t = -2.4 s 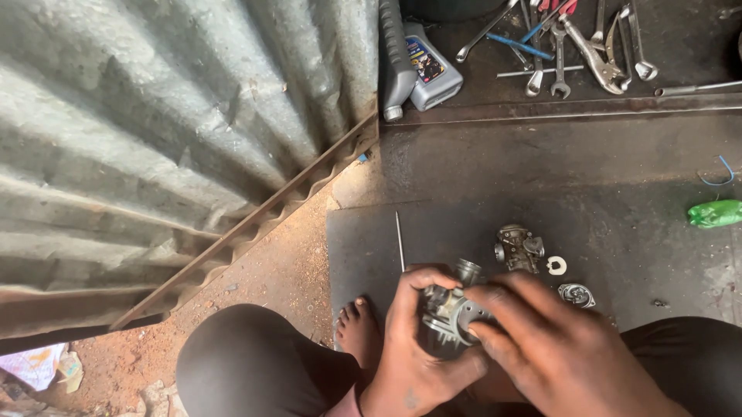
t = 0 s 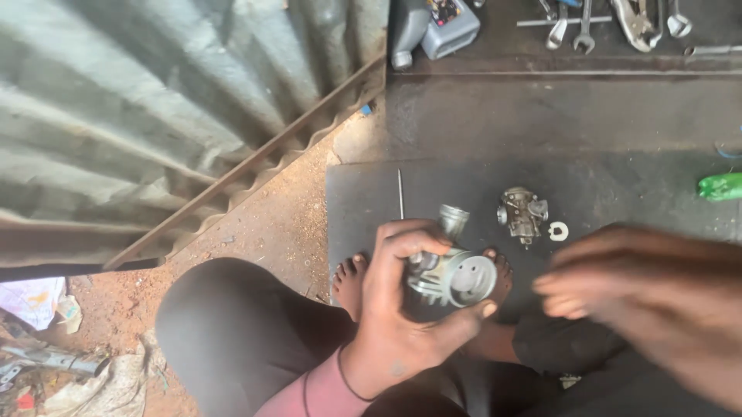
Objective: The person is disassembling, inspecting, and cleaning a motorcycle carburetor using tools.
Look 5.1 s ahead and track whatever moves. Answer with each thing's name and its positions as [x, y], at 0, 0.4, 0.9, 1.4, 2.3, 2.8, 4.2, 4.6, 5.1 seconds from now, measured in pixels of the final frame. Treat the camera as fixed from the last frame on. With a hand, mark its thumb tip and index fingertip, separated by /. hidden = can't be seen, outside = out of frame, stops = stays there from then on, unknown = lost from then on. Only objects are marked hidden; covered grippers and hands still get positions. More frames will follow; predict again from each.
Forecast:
silver carburetor body: [452, 269] [440, 292] [436, 293] [435, 294] [436, 289] [442, 288] [435, 277] [414, 236] [435, 252]
left hand: [484, 306]/[439, 249] [472, 323]/[431, 274] [466, 327]/[434, 280] [466, 328]/[435, 278] [462, 320]/[433, 270] [458, 323]/[447, 276] [451, 306]/[444, 264] [445, 286]/[454, 264] [458, 280]/[451, 246]
right hand: [593, 295]/[556, 271] [504, 322]/[497, 286] [502, 304]/[489, 278] [488, 309]/[479, 280] [493, 312]/[482, 286] [483, 309]/[481, 284] [465, 283]/[469, 268] [468, 268]/[461, 257] [474, 260]/[464, 254]

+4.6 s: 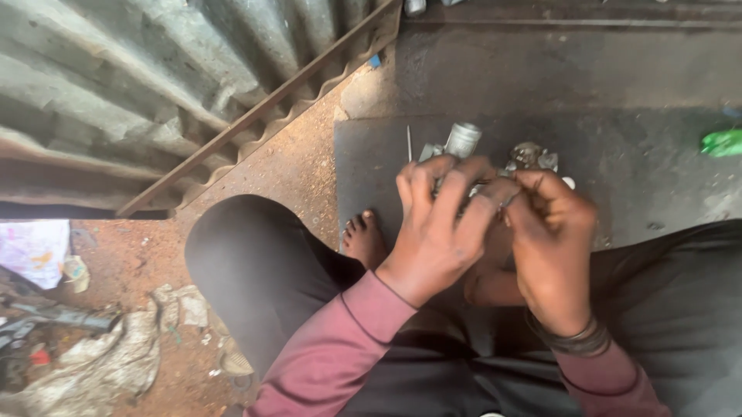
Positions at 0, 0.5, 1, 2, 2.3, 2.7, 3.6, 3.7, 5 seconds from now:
silver carburetor body: [459, 156] [481, 172] [488, 186] [481, 180] [476, 154] [451, 164] [466, 168] [464, 168] [516, 161]
small screw: hidden hidden hidden hidden hidden [463, 170] [478, 172] [476, 173] [539, 155]
left hand: [486, 208]/[503, 181] [498, 204]/[502, 162] [501, 221]/[506, 159] [499, 208]/[497, 167] [492, 187]/[467, 128] [469, 198]/[457, 152] [474, 191]/[458, 155] [474, 195]/[460, 154] [532, 196]/[503, 151]
right hand: [508, 193]/[501, 182] [515, 185]/[504, 180] [513, 209]/[518, 183] [625, 212]/[602, 202] unknown

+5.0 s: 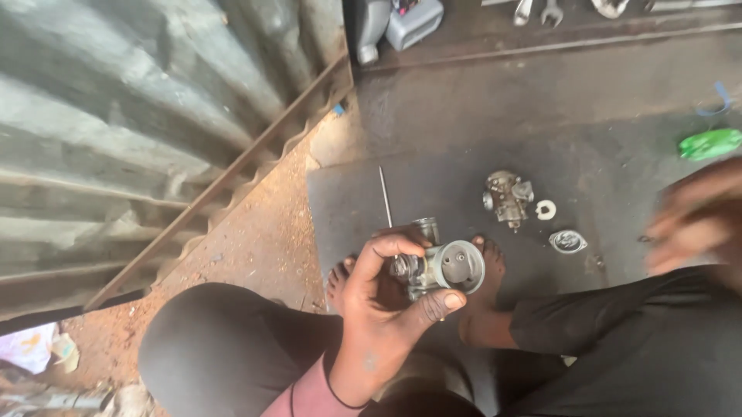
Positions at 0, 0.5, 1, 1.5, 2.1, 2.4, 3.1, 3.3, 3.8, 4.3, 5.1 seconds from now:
silver carburetor body: [438, 266] [446, 298] [446, 293] [443, 292] [443, 290] [440, 288] [439, 288] [438, 288] [425, 282] stops
small screw: [460, 257] [474, 287] hidden hidden hidden hidden hidden hidden hidden hidden hidden
left hand: [460, 303]/[423, 257] [476, 339]/[436, 295] [488, 333]/[449, 293] [486, 328]/[445, 292] [486, 324]/[448, 293] [484, 326]/[442, 285] [480, 327]/[441, 285] [482, 323]/[443, 284] [474, 315]/[433, 273] [472, 317]/[431, 279] [471, 318]/[438, 284]
right hand: [694, 236]/[683, 230] [517, 311]/[501, 279] [487, 305]/[476, 287] [482, 298]/[481, 272] [479, 293]/[478, 267] [478, 296]/[475, 265] [479, 293]/[478, 267] [479, 300]/[474, 273] [470, 285]/[462, 261] [473, 283]/[463, 258] [469, 289]/[465, 269]

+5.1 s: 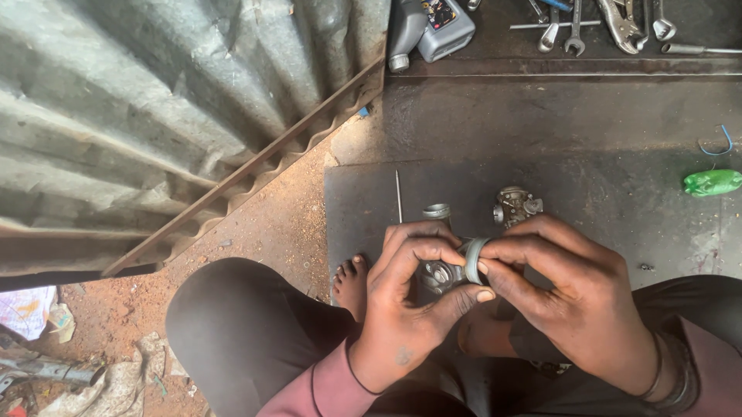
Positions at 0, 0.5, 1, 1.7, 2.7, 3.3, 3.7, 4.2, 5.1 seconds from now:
left hand: [490, 295]/[463, 260] [486, 293]/[458, 263] [469, 276]/[450, 255] [471, 277]/[457, 259] [472, 279]/[452, 261] [457, 276]/[439, 255] [459, 279]/[446, 260] [457, 273]/[439, 250] [462, 275]/[443, 249]
right hand: [488, 270]/[486, 251] [481, 272]/[485, 256] [478, 266]/[474, 249] [484, 280]/[476, 261] [478, 279]/[480, 251] [482, 284]/[480, 255] [477, 289]/[476, 263] [487, 274]/[484, 247] [482, 272]/[476, 246]

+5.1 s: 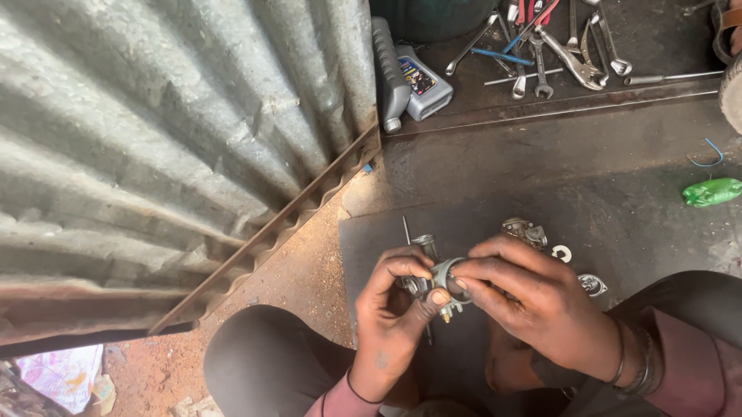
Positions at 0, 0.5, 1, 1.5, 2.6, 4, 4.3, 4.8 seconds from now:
silver carburetor body: [437, 280] [431, 280] [429, 259] [415, 287] [347, 270] [367, 252] [382, 247] [357, 267]
dark green screwdriver handle: hidden hidden hidden hidden [407, 256] [363, 197] [385, 201] [357, 213]
left hand: [448, 296]/[429, 275] [455, 296]/[437, 281] [446, 306]/[465, 297] [442, 340]/[447, 334] [320, 238]/[321, 238] [362, 187]/[380, 199] [388, 187]/[398, 201] [366, 213]/[375, 203]
right hand: [464, 291]/[453, 268] [469, 297]/[454, 279] [478, 278]/[465, 270] [476, 315]/[454, 308] [424, 238]/[409, 236] [399, 232]/[385, 215] [420, 231]/[413, 212] [413, 241]/[407, 230]

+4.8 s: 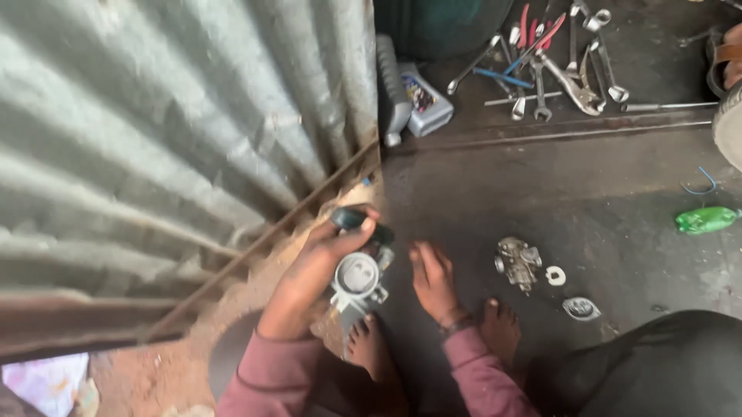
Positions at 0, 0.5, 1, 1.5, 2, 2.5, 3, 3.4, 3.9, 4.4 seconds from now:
silver carburetor body: [358, 281] [224, 276] [188, 288] [179, 286] [172, 276] [173, 279] [207, 289] [317, 308] hidden hidden
dark green screwdriver handle: [362, 225] [299, 228] [265, 230] [257, 244] [245, 233] [258, 239] [277, 248] [335, 243] [376, 269] [388, 269]
long steel screwdriver shaft: hidden hidden hidden hidden hidden hidden hidden [394, 229] [499, 243] [559, 251]
small screw: hidden hidden [178, 289] [173, 286] [170, 276] [168, 276] hidden hidden hidden hidden
small screw: hidden hidden [166, 292] [161, 290] [157, 280] [154, 281] hidden hidden hidden hidden
left hand: [372, 227]/[381, 216] [173, 227]/[205, 200] [128, 262]/[155, 256] [120, 266]/[146, 268] [117, 255]/[144, 262] [119, 255]/[140, 263] [162, 254]/[176, 249] [327, 272]/[328, 244] [368, 282]/[374, 249] [378, 285]/[381, 251]
right hand: [416, 253]/[410, 242] [327, 252]/[317, 260] [273, 267]/[268, 262] [273, 287]/[274, 273] [283, 300]/[281, 284] [268, 290]/[264, 269] [264, 252]/[262, 247] [336, 220]/[332, 216] unknown

